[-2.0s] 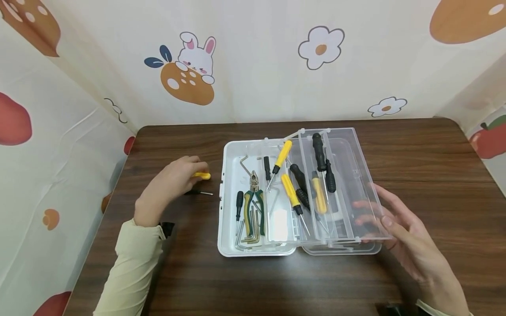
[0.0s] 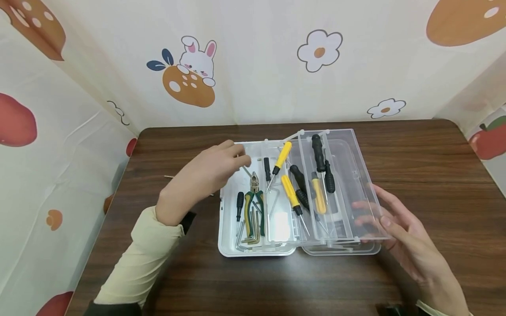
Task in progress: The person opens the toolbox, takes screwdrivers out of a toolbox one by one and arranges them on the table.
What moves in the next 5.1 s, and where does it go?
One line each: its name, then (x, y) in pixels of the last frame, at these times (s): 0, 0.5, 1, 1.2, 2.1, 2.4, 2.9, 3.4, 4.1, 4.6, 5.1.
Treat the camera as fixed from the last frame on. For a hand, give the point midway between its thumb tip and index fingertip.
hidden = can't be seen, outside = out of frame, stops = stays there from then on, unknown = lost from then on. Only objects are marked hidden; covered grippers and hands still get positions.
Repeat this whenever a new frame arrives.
yellow screwdriver with black collar: (295, 204) (295, 204) (296, 205) (295, 205) (291, 201) (274, 188) (244, 173) (213, 169) (185, 180) (178, 185) (180, 186)
left hand: (239, 168) (276, 183) (291, 193) (291, 194) (281, 190) (262, 183) (228, 170) (197, 167) (173, 182) (166, 187) (167, 188)

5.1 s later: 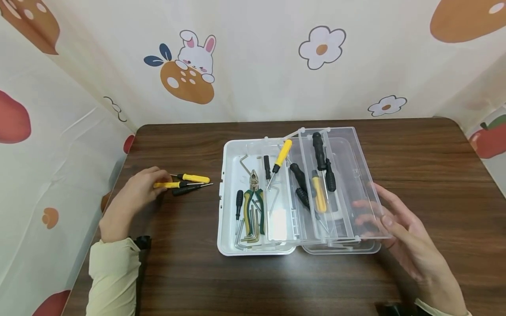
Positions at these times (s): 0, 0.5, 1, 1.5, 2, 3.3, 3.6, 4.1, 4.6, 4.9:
yellow screwdriver with black collar: (278, 164) (278, 164) (278, 164) (278, 164) (278, 164) (280, 166) (277, 164) (261, 167) (230, 169) (212, 174)
left hand: (165, 186) (165, 185) (175, 173) (221, 166) (254, 152) (282, 164) (277, 161) (253, 163) (224, 172) (207, 178)

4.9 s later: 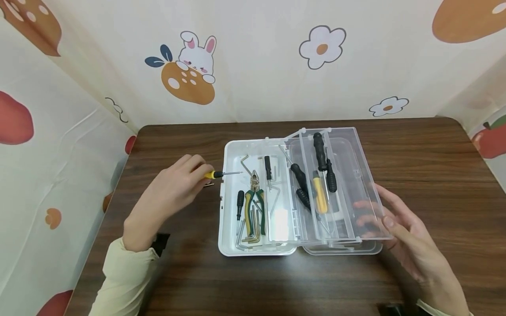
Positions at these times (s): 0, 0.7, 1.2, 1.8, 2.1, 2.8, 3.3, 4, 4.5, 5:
yellow screwdriver with black collar: (212, 175) (191, 190) (187, 203) stops
left hand: (208, 178) (187, 193) (185, 205) (185, 205) (189, 199) (231, 196) (243, 206) (248, 204) (245, 211) (231, 197)

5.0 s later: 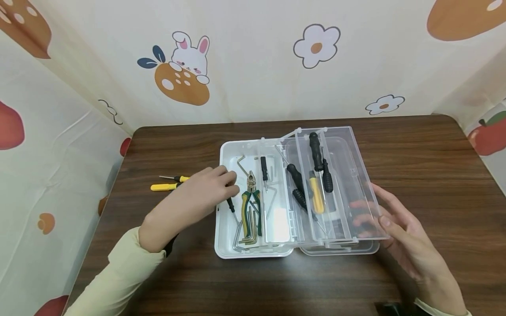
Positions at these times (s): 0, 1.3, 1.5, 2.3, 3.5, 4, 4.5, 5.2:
yellow screwdriver with black collar: (175, 208) (175, 208) (181, 208) (183, 213) (185, 229) stops
slim dark green-handled screwdriver: (231, 205) (190, 192) (191, 192) (190, 198) hidden hidden hidden hidden
left hand: (227, 199) (181, 197) (180, 197) (181, 202) (248, 170) (270, 169) (270, 173) (274, 175)

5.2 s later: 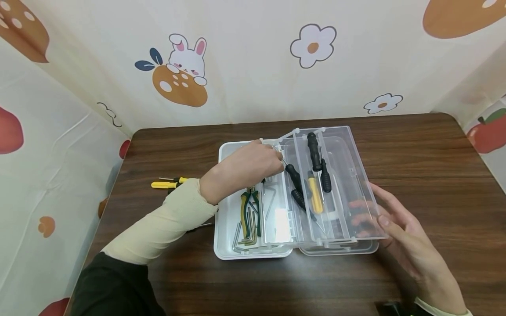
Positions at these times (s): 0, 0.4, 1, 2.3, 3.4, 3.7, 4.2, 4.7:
short black screwdriver: (263, 181) (263, 186) (267, 188) (207, 188) (190, 211) (190, 210) hidden hidden
left hand: (272, 176) (272, 180) (270, 184) (201, 192) (187, 214) (189, 212) (205, 194) (247, 170)

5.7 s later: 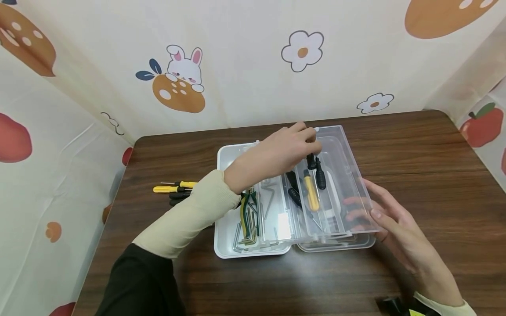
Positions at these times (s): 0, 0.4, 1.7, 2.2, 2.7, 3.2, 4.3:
large black screwdriver: (311, 163) (312, 163) (260, 162) (213, 171) (185, 170) stops
left hand: (311, 152) (311, 155) (251, 158) (207, 173) (181, 172) (178, 171) (183, 170)

